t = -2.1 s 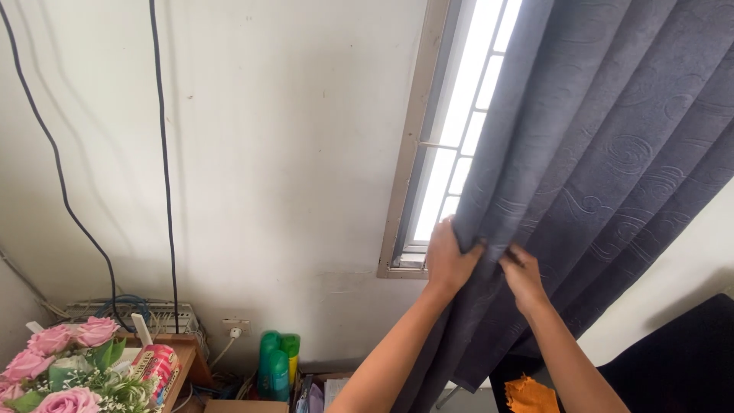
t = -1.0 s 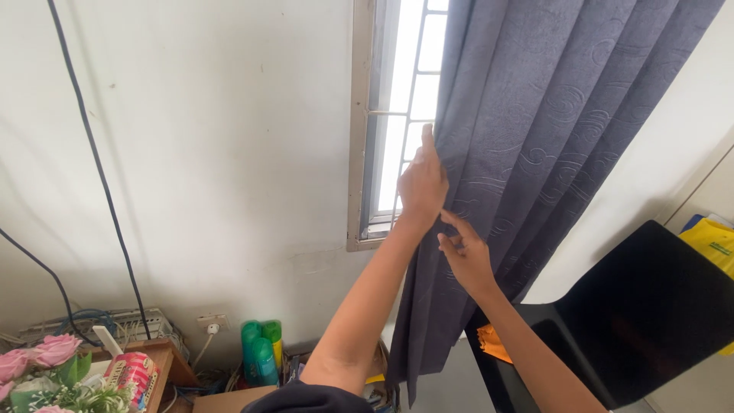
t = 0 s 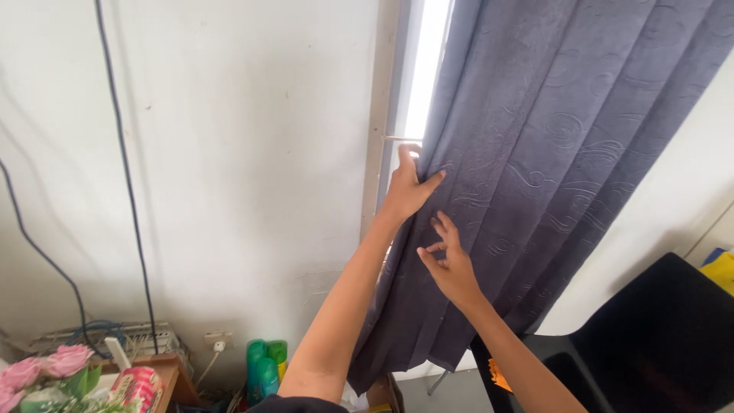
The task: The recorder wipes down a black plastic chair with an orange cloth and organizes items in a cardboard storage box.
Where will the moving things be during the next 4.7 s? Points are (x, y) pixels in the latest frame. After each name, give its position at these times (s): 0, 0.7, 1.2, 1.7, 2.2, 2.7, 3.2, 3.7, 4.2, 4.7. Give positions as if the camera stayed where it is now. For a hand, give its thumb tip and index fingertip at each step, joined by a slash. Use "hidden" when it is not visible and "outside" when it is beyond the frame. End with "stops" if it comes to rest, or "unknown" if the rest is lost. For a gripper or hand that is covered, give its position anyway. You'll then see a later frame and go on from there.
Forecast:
dark purple curtain: (528, 172) (459, 173) (429, 202) (500, 277) stops
orange cloth: (498, 375) (498, 375) (498, 375) (498, 375) (498, 375) (534, 349) (572, 358) (591, 383) (581, 387) outside
black plastic chair: (608, 356) (608, 356) (608, 356) (608, 356) (608, 356) (608, 356) (608, 356) (608, 356) (608, 356) (645, 342)
left hand: (442, 173)/(424, 153) (316, 121)/(292, 68) (331, 167)/(304, 131) (514, 335)/(499, 339) (528, 399)/(521, 401) (532, 381)/(528, 382) (535, 382)/(540, 388) (545, 400)/(541, 393) (529, 386)/(542, 403) (480, 407)/outside
right hand: (419, 249)/(440, 211) (446, 259)/(469, 226) (472, 298)/(466, 295) outside outside (535, 389)/(542, 387) (562, 399)/(580, 396) outside outside/(579, 410) outside

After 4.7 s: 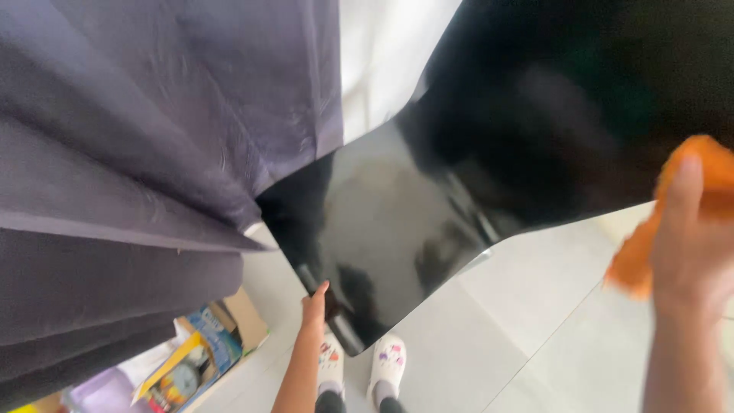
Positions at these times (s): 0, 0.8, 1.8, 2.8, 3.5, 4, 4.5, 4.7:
orange cloth: (671, 212) (723, 127) (706, 175) (429, 329) (421, 362) (420, 392) outside outside
black plastic chair: (453, 172) (451, 179) (444, 206) (449, 171) (437, 196) (439, 215) (438, 242) (440, 259)
left hand: (327, 277)/(325, 289) (341, 293)/(338, 291) (341, 328)/(337, 326) (350, 308)/(337, 296) (349, 342)/(333, 326) (347, 364)/(329, 348) (351, 395)/(338, 381) (347, 409)/(336, 395)
right hand: (682, 167)/(699, 160) (650, 60)/(703, 60) (631, 112)/(679, 115) (436, 284)/(443, 282) (430, 317)/(427, 319) (432, 345)/(427, 345) (437, 375)/(437, 374) (434, 390)/(432, 385)

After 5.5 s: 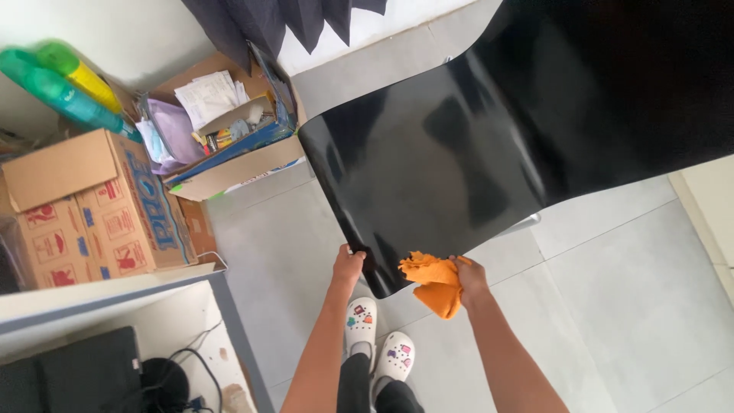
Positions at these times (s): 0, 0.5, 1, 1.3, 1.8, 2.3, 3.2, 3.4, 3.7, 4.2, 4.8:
orange cloth: (434, 281) (431, 312) (429, 334) (429, 366) outside outside (529, 412) outside outside outside outside
black plastic chair: (505, 132) (500, 160) (489, 181) (489, 203) (477, 251) (473, 277) (451, 280) (450, 284) (446, 287) (444, 288) (442, 298)
left hand: (363, 252)/(352, 245) (363, 276)/(348, 276) (361, 295)/(345, 301) (359, 325)/(342, 328) (327, 392)/(313, 390) outside (307, 397)/(293, 391) (308, 393)/(288, 391) (307, 397)/(302, 394) (308, 401)/(299, 396) (302, 408)/(291, 400)
right hand: (451, 255)/(450, 254) (449, 282)/(448, 282) (444, 306)/(444, 310) (444, 337)/(443, 340) (418, 396)/(421, 399) outside (550, 384)/(562, 373) (551, 392)/(558, 390) (546, 405)/(549, 406) (539, 398)/(544, 409) outside

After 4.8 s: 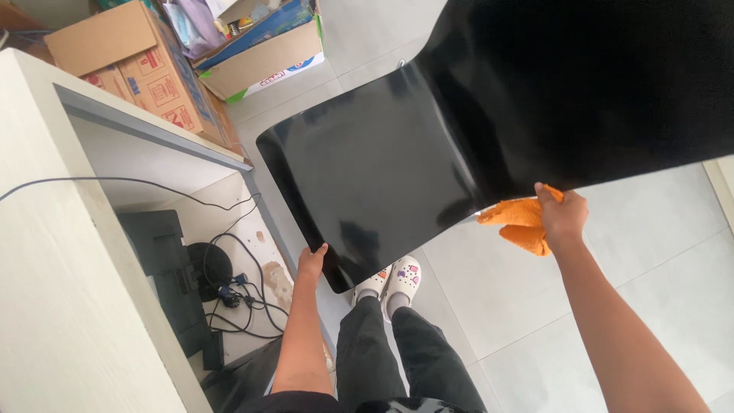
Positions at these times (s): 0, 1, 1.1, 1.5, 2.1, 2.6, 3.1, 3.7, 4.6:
orange cloth: (518, 221) (442, 246) (429, 238) (491, 261) (660, 385) (658, 351) (621, 374) (502, 362) outside
left hand: (326, 242)/(314, 245) (324, 203)/(334, 221) (343, 190)/(351, 199) (438, 269)/(431, 227) (466, 298)/(447, 272) (499, 277)/(479, 247) (554, 333)/(549, 307) outside outside
right hand: (538, 187)/(544, 194) (481, 206)/(459, 217) (460, 206)/(443, 209) (585, 234)/(520, 217) outside/(715, 347) (725, 356)/(658, 311) outside/(663, 337) (541, 349)/(486, 315) outside

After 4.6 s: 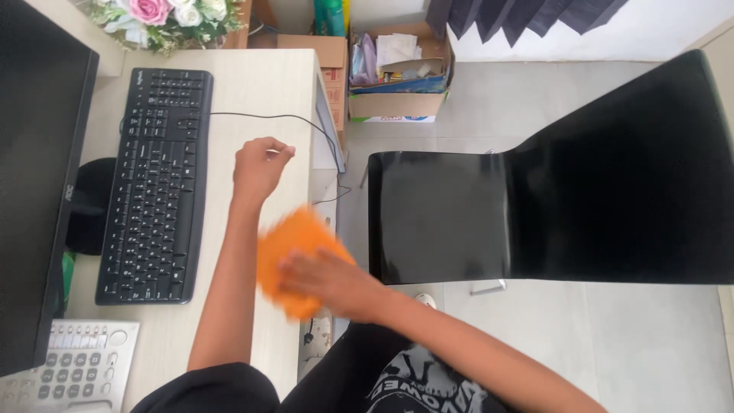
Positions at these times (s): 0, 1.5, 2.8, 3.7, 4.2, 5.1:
orange cloth: (300, 259) (302, 178) (508, 211) outside outside outside
left hand: (292, 150)/(286, 153) (247, 185)/(244, 196) (366, 186)/(365, 182) (642, 388)/(624, 386) outside outside
right hand: (337, 284)/(286, 269) (329, 182)/(308, 162) (517, 206)/(514, 193) outside outside outside

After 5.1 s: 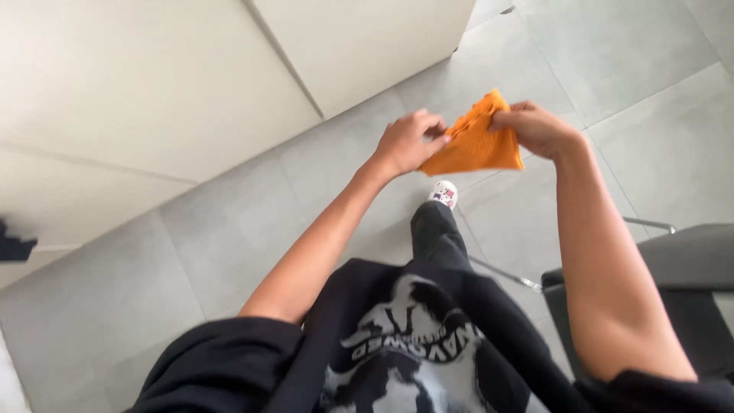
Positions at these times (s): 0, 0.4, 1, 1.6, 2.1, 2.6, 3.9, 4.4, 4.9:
orange cloth: (476, 142) (517, 159) (570, 196) (661, 406) outside outside outside outside outside
left hand: (449, 142)/(441, 139) (473, 127)/(464, 127) (566, 195)/(577, 155) (683, 364)/(665, 358) outside outside outside outside outside
right hand: (491, 120)/(485, 125) (529, 152)/(526, 154) (603, 187)/(587, 183) outside outside outside outside outside outside

